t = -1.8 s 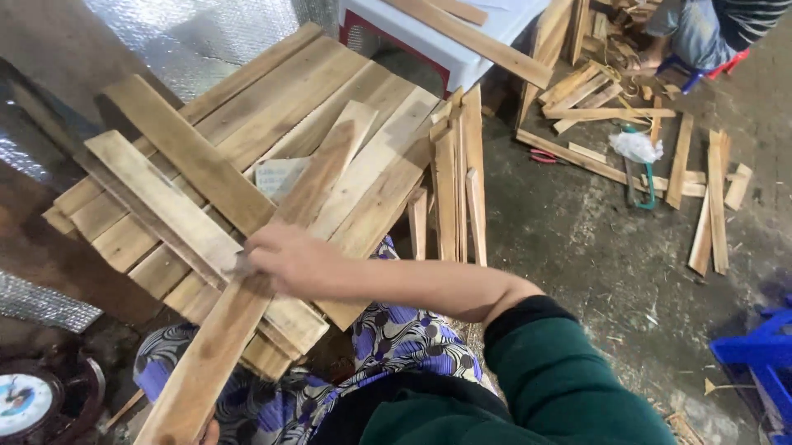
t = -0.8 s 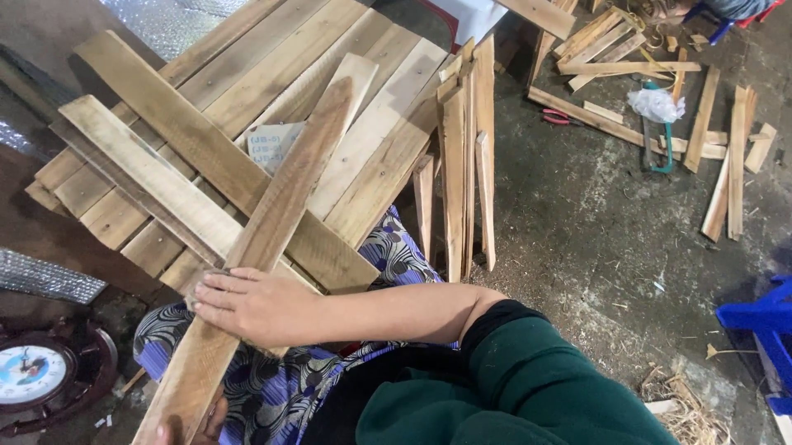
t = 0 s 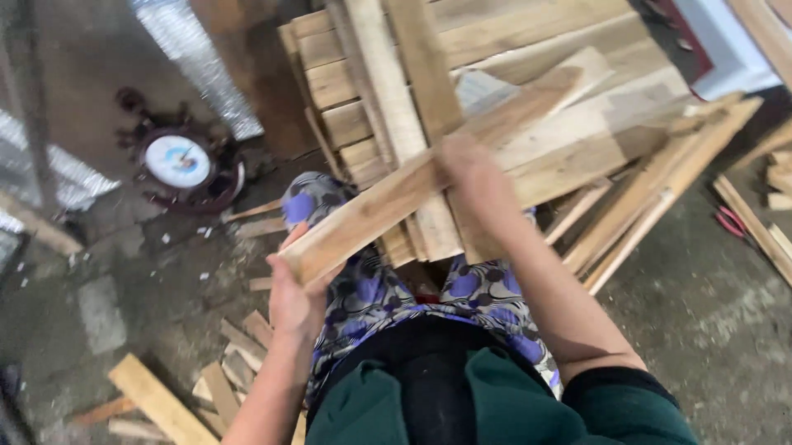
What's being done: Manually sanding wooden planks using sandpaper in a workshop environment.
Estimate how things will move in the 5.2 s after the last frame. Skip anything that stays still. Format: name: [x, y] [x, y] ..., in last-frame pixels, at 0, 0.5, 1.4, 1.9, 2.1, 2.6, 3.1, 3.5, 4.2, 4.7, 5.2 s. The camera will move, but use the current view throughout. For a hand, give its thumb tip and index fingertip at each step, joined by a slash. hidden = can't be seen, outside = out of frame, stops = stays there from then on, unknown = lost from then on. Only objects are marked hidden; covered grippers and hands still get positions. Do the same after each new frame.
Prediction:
long wooden plank with brown grain: [433, 173] [439, 166] [426, 175] [404, 181] [396, 183] [376, 188] [386, 191] [386, 189] [403, 195] [404, 192] [412, 197]
small folded piece of sandpaper: [443, 158] [294, 254] [498, 128] [421, 159] [546, 101] [475, 122] [493, 107] [527, 83] [457, 140] [464, 130] [618, 80]
left hand: [264, 251]/[301, 224] [254, 268]/[299, 228] [309, 263]/[303, 230] unknown
right hand: [452, 169]/[437, 151] [320, 283]/[293, 265] [520, 140]/[501, 124] [418, 169]/[394, 164] [548, 92]/[530, 103] [479, 120]/[455, 123] [492, 107]/[491, 134] [526, 84]/[512, 74] [446, 156]/[450, 171] [484, 155]/[458, 139] [633, 109]/[627, 63]

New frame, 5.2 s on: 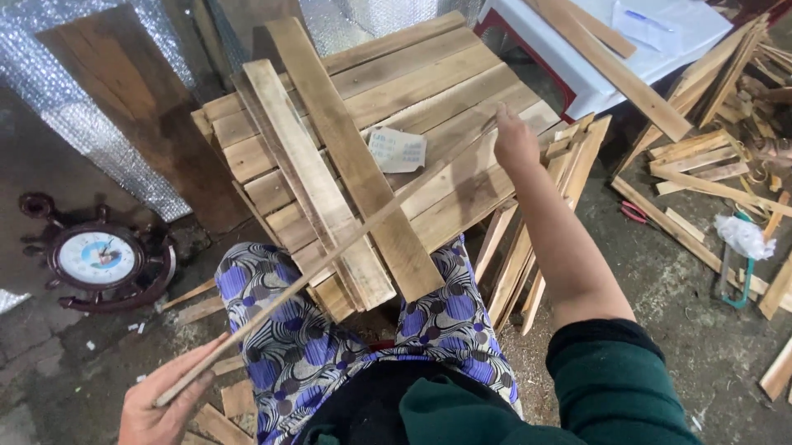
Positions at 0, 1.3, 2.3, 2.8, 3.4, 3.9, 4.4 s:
long wooden plank with brown grain: [344, 247] [354, 246] [365, 245] [355, 248] [355, 243] [358, 234] [361, 240]
small folded piece of sandpaper: [500, 116] [443, 156] [407, 209] [403, 191] [437, 156] [264, 285] [486, 144]
left hand: [214, 376]/[219, 342] [237, 368]/[239, 334] [209, 372]/[217, 330] [221, 364]/[166, 325] [210, 364]/[185, 383] [211, 354]/[189, 365] [224, 352]/[219, 326]
right hand: [517, 137]/[503, 102] [465, 154]/[437, 148] [432, 229]/[400, 219] [413, 194]/[398, 209] [447, 163]/[440, 162] [279, 301]/[236, 322] [497, 166]/[484, 142]

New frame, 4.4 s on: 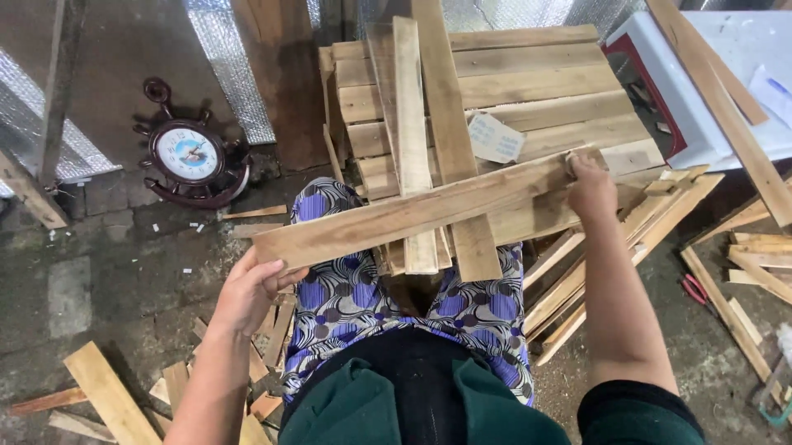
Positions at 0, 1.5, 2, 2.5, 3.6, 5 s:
long wooden plank with brown grain: [431, 210] [413, 205] [404, 207] [411, 210] [425, 202] [403, 212]
small folded piece of sandpaper: [574, 162] [526, 179] [472, 196] [564, 157] [258, 220] [595, 150]
left hand: [281, 266]/[283, 242] [269, 255]/[263, 250] [264, 254]/[260, 238] [267, 258]/[264, 249] [275, 256]/[263, 224] [265, 261]/[256, 241]
right hand: [577, 188]/[572, 160] [522, 187]/[521, 169] [464, 224]/[458, 204] [566, 175]/[563, 156] [274, 251]/[255, 228] [598, 178]/[601, 139]

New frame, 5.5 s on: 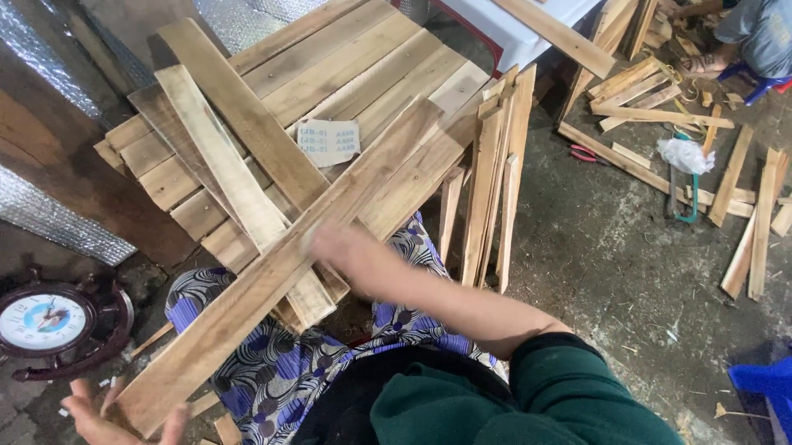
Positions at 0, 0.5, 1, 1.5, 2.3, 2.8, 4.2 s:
long wooden plank with brown grain: [285, 262] [295, 255] [276, 253] [280, 250] [264, 262] [250, 285] [273, 255]
small folded piece of sandpaper: [311, 240] [348, 201] [295, 207] [345, 145] [226, 322] [382, 112] [314, 175]
left hand: [179, 403]/[65, 400] [169, 426]/[146, 374] [165, 417]/[168, 414] [171, 404]/[185, 397] [204, 385]/[198, 358] [192, 396]/[197, 360] [143, 391]/[161, 357]
right hand: [328, 251]/[296, 252] [362, 208]/[335, 203] [297, 201]/[280, 210] [366, 153]/[341, 149] [274, 326]/[229, 345] [403, 118]/[375, 104] [322, 182]/[302, 187]

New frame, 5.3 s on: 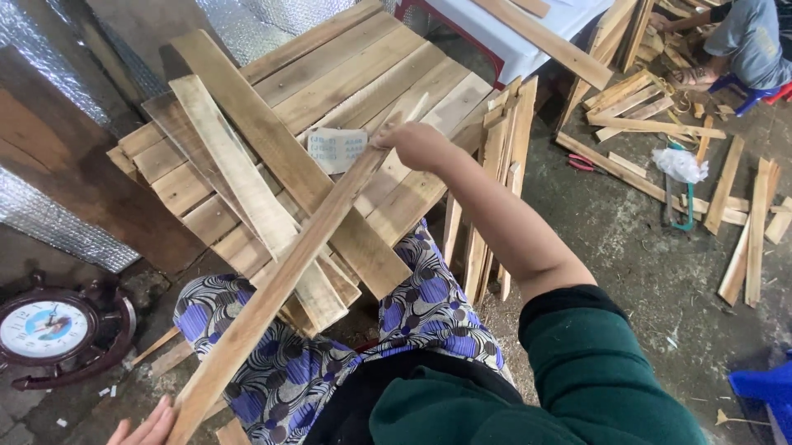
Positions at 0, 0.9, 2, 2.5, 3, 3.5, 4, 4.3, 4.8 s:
long wooden plank with brown grain: [302, 253] [283, 285] [262, 315] [134, 385] [254, 297] [282, 293] [301, 283] [298, 290] [303, 283]
small folded piece of sandpaper: [382, 138] [337, 189] [394, 141] [291, 204] [310, 227] [386, 143] [360, 185] [383, 160] [436, 122]
left hand: [149, 441]/[131, 396] outside/[174, 442] outside/[156, 426] outside/[51, 422] [140, 444]/[137, 418] outside/[174, 440] outside/[98, 435] outside/[146, 439] outside/[183, 428]
right hand: [401, 146]/[373, 147] [356, 191]/[327, 189] [415, 148]/[392, 137] [316, 209]/[285, 210] [356, 240]/[313, 246] [418, 167]/[376, 150] [374, 189]/[367, 186] [381, 156]/[382, 172] [455, 131]/[434, 112]

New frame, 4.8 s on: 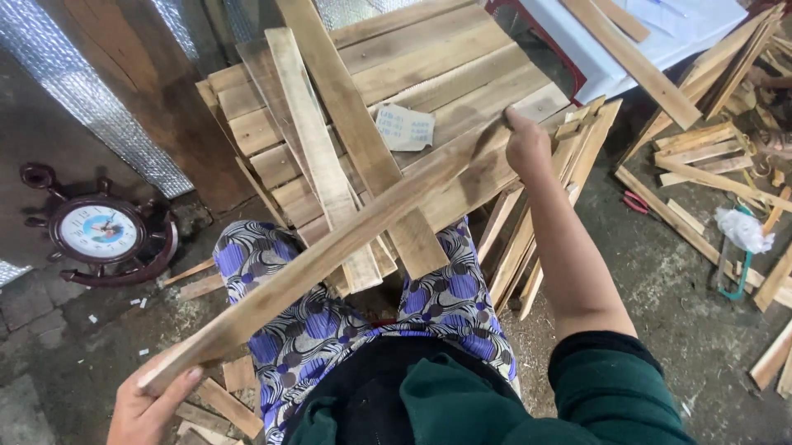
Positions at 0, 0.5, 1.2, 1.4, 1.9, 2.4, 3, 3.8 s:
long wooden plank with brown grain: [340, 242] [422, 179] [368, 216] [351, 230] [345, 233] [350, 234] [365, 226] [371, 219]
small folded piece of sandpaper: [507, 119] [338, 223] [516, 117] [477, 149] [432, 186] [482, 148] [404, 192] [188, 328]
left hand: [198, 364]/[204, 343] [295, 279]/[302, 254] [192, 335]/[206, 295] [178, 339]/[173, 279] [177, 338]/[122, 289] [162, 336]/[137, 302] [162, 334]/[195, 327] [172, 328]/[227, 331]
right hand: [526, 132]/[508, 109] [358, 239]/[315, 224] [534, 147]/[507, 113] [472, 165]/[471, 164] [447, 193]/[450, 173] [473, 160]/[484, 135] [411, 202]/[403, 197] [195, 347]/[208, 332]

